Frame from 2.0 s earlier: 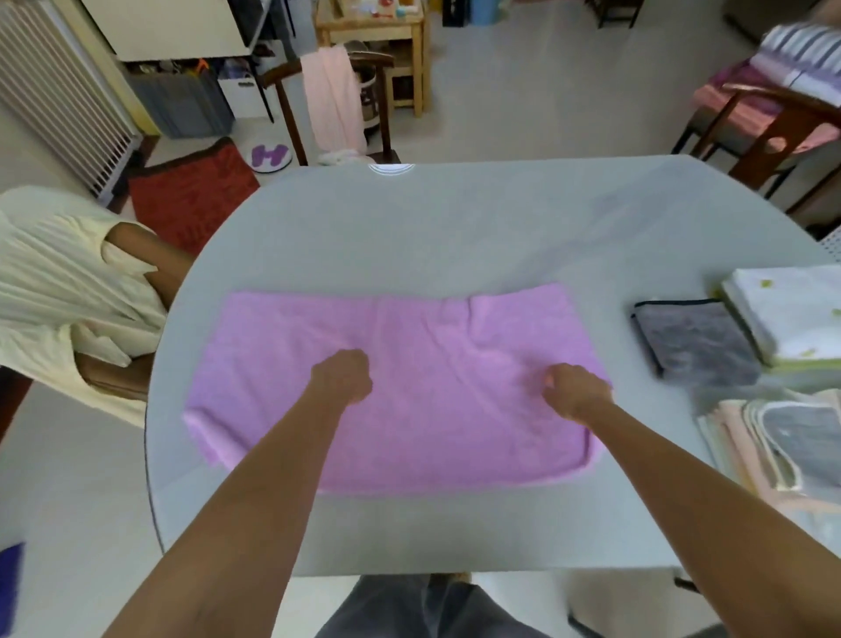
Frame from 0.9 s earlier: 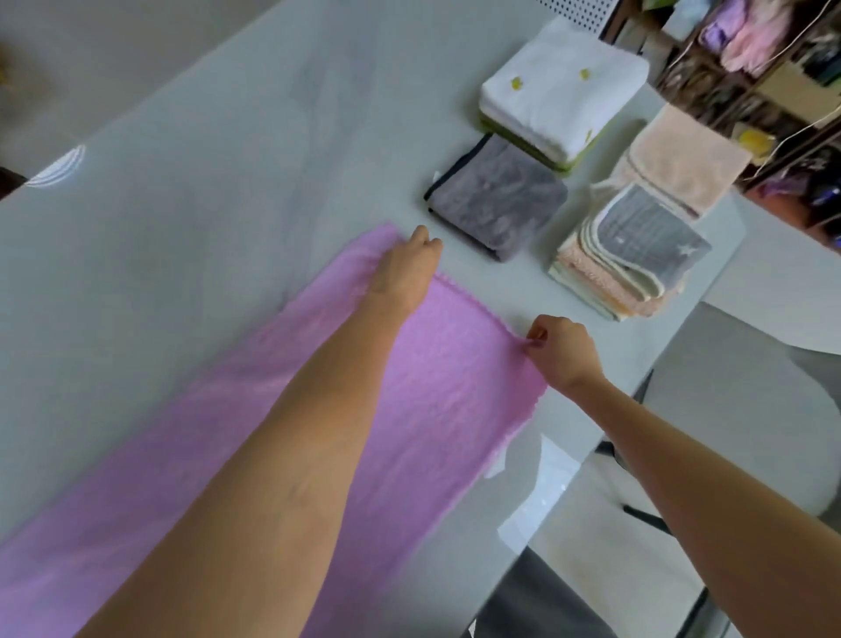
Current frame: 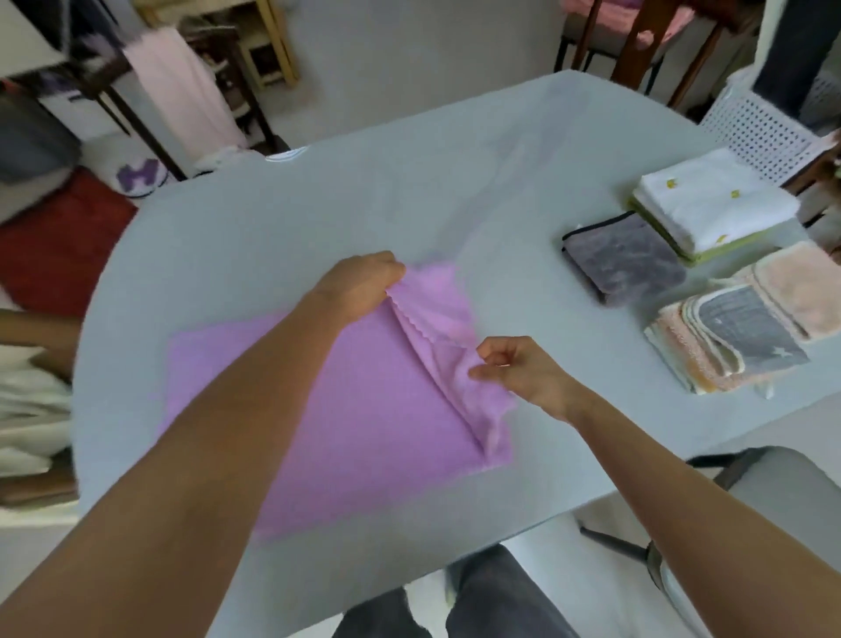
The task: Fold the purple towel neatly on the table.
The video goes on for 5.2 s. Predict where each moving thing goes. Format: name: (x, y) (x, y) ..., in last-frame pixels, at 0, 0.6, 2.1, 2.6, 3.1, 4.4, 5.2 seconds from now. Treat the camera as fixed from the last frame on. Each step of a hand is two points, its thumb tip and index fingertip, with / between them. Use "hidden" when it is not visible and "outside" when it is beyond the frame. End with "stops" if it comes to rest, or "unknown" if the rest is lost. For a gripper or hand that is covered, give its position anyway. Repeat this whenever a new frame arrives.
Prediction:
purple towel: (355, 401) (248, 422) (225, 428) (179, 436) (29, 438) (121, 332) (115, 348)
left hand: (382, 286)/(386, 283) (142, 356)/(163, 355) (139, 352)/(137, 365) (111, 336)/(95, 333) outside (69, 219)/(57, 181) (39, 273)/outside
right hand: (472, 375)/(492, 369) (191, 494)/(187, 492) (155, 353)/(155, 353) (132, 331)/(125, 326) (2, 289)/outside outside (58, 162)/(63, 165)

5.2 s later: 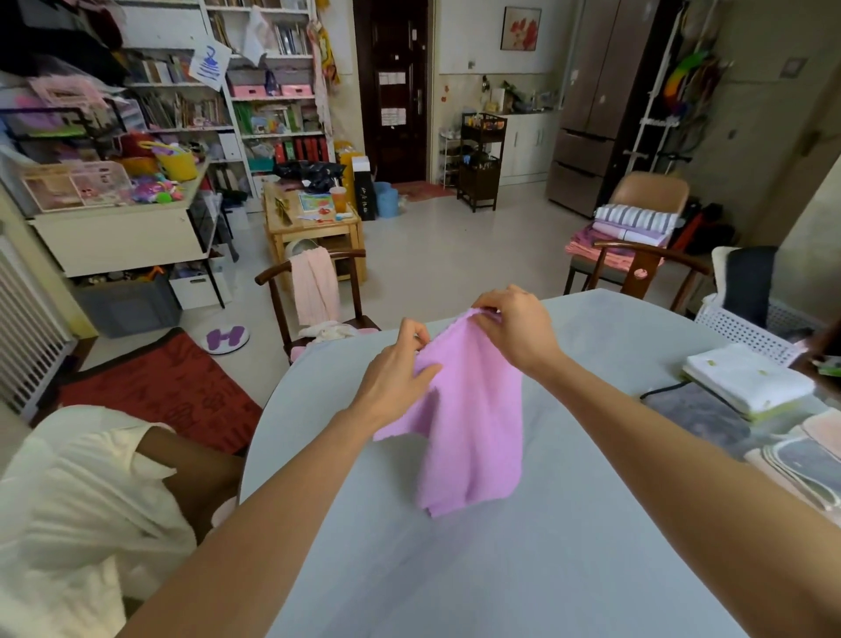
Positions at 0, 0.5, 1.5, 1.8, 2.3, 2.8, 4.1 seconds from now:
purple towel: (465, 410) (452, 403) (475, 409) (480, 406) (506, 420) (528, 453) (521, 539)
left hand: (438, 362)/(422, 344) (409, 374)/(406, 351) (427, 377)/(446, 357) (424, 398)/(427, 402) (422, 408)/(426, 407) (469, 421)/(455, 410) (439, 606)/(434, 592)
right hand: (481, 312)/(474, 313) (470, 297)/(480, 299) (512, 309)/(519, 309) (521, 312)/(528, 315) (565, 337)/(573, 340) (608, 421)/(610, 420) (638, 634)/(635, 626)

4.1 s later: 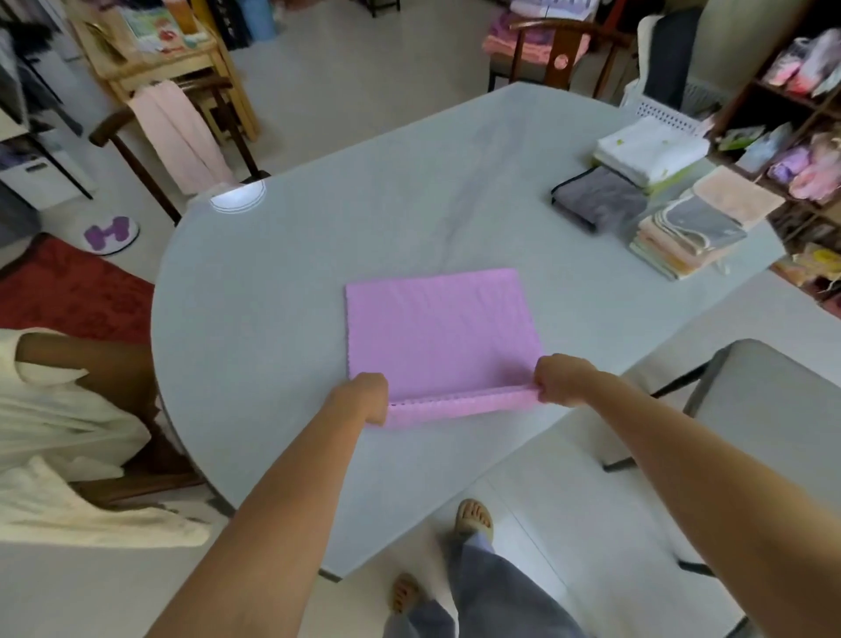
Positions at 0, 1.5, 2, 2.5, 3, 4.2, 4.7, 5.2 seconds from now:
purple towel: (443, 345) (450, 349) (445, 349) (451, 350) (450, 349) (446, 334) (439, 337) (418, 355)
left hand: (373, 412)/(369, 403) (410, 314)/(401, 312) (466, 321)/(469, 299) (476, 305)/(469, 298) (465, 307)/(447, 306) (360, 342)/(352, 360) (353, 378)/(339, 380) (435, 371)/(428, 350)
right hand: (544, 393)/(543, 388) (496, 293)/(497, 298) (520, 298)/(527, 287) (523, 299)/(517, 293) (512, 300)/(505, 298) (387, 335)/(392, 312) (388, 356)/(398, 325) (509, 362)/(521, 362)

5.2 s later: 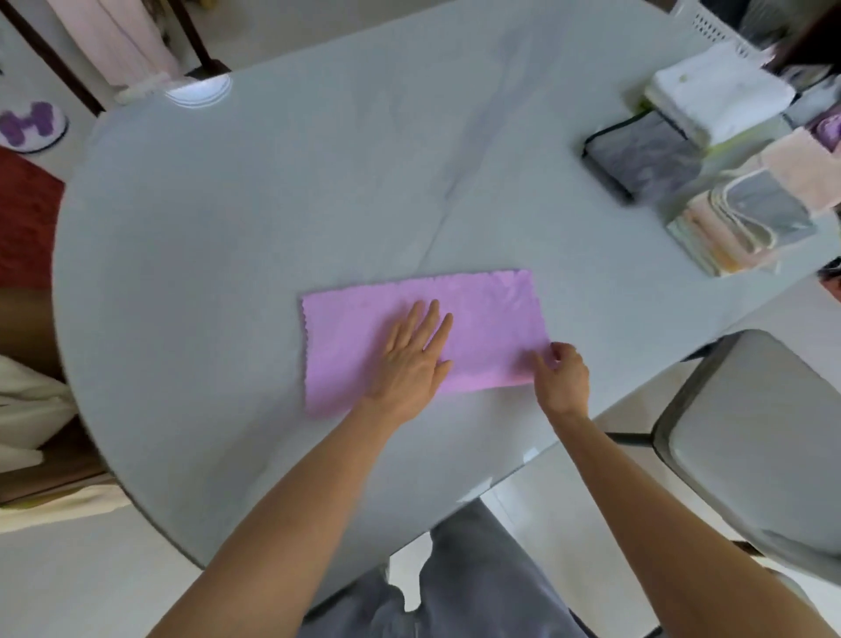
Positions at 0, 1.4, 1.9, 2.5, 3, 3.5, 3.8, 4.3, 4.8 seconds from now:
purple towel: (424, 338) (451, 331) (452, 337) (492, 335) (527, 330) (476, 337) (465, 349) (476, 360) (459, 257)
left hand: (445, 364)/(437, 332) (426, 313)/(398, 284) (470, 363)/(450, 288) (513, 387)/(482, 282) (523, 270)/(498, 254) (435, 317)/(419, 332) (407, 327)/(400, 329) (461, 330)/(446, 322) (436, 250)/(432, 238)
right hand: (533, 355)/(545, 353) (496, 301)/(512, 276) (543, 328)/(578, 313) (577, 317)/(588, 324) (577, 298)/(591, 296) (439, 376)/(439, 374) (497, 316)/(491, 285) (506, 319)/(490, 305) (524, 255)/(509, 242)

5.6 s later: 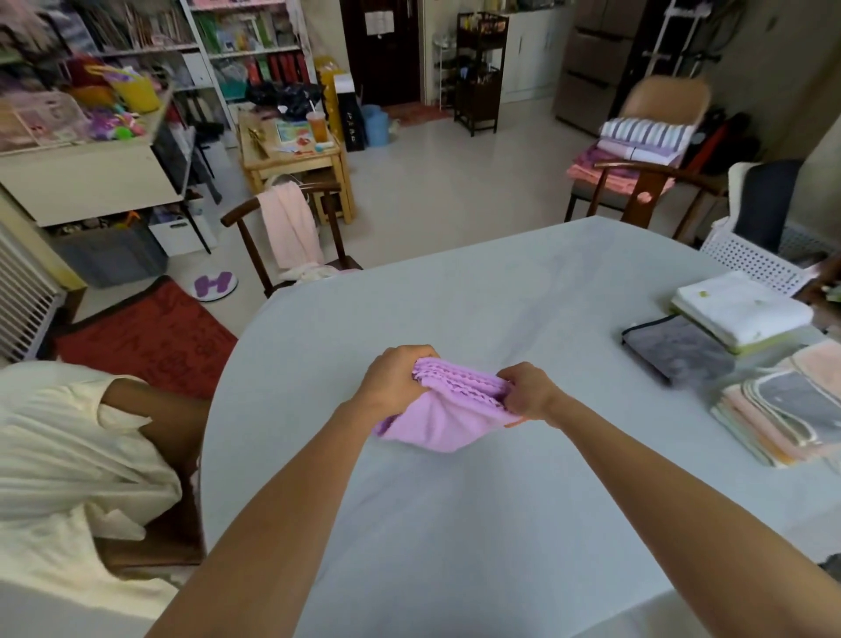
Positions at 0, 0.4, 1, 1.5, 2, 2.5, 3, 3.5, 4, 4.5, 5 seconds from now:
purple towel: (447, 405) (458, 477) (442, 486) (445, 481) (440, 430) (458, 377) (458, 440) (476, 419) (590, 356) (726, 307) (725, 305)
left hand: (429, 380)/(433, 378) (427, 433)/(428, 429) (400, 468)/(390, 502) (408, 461)/(405, 471) (403, 400)/(398, 403) (420, 377)/(407, 387) (421, 430)/(400, 459) (432, 416)/(427, 426) (534, 357)/(527, 361) (651, 326)/(640, 331) (649, 337)/(635, 344)
right hand: (515, 398)/(503, 403) (520, 409)/(513, 412) (481, 499)/(490, 471) (477, 491)/(482, 459) (493, 429)/(467, 421) (536, 419)/(495, 375) (494, 442)/(508, 432) (493, 411)/(493, 413) (615, 350)/(621, 329) (719, 317)/(706, 292) (713, 316)/(694, 301)

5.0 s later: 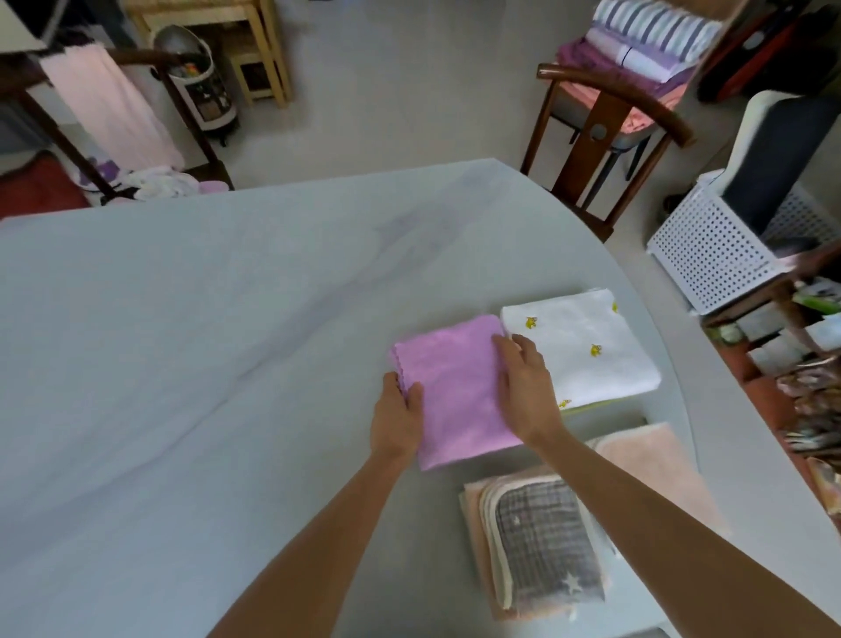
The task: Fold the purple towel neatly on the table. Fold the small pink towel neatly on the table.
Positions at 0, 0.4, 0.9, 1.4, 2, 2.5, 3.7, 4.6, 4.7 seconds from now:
purple towel: (460, 389) (447, 405) (485, 403) (532, 314) stops
small pale pink towel: hidden hidden hidden hidden (30, 407) (30, 407) (40, 437) outside outside
left hand: (413, 383)/(403, 384) (436, 378)/(413, 349) (410, 384)/(396, 363) outside outside outside outside outside outside
right hand: (507, 371)/(499, 337) (459, 370)/(464, 343) (467, 365)/(476, 350) (49, 516)/(87, 511) outside outside outside outside outside

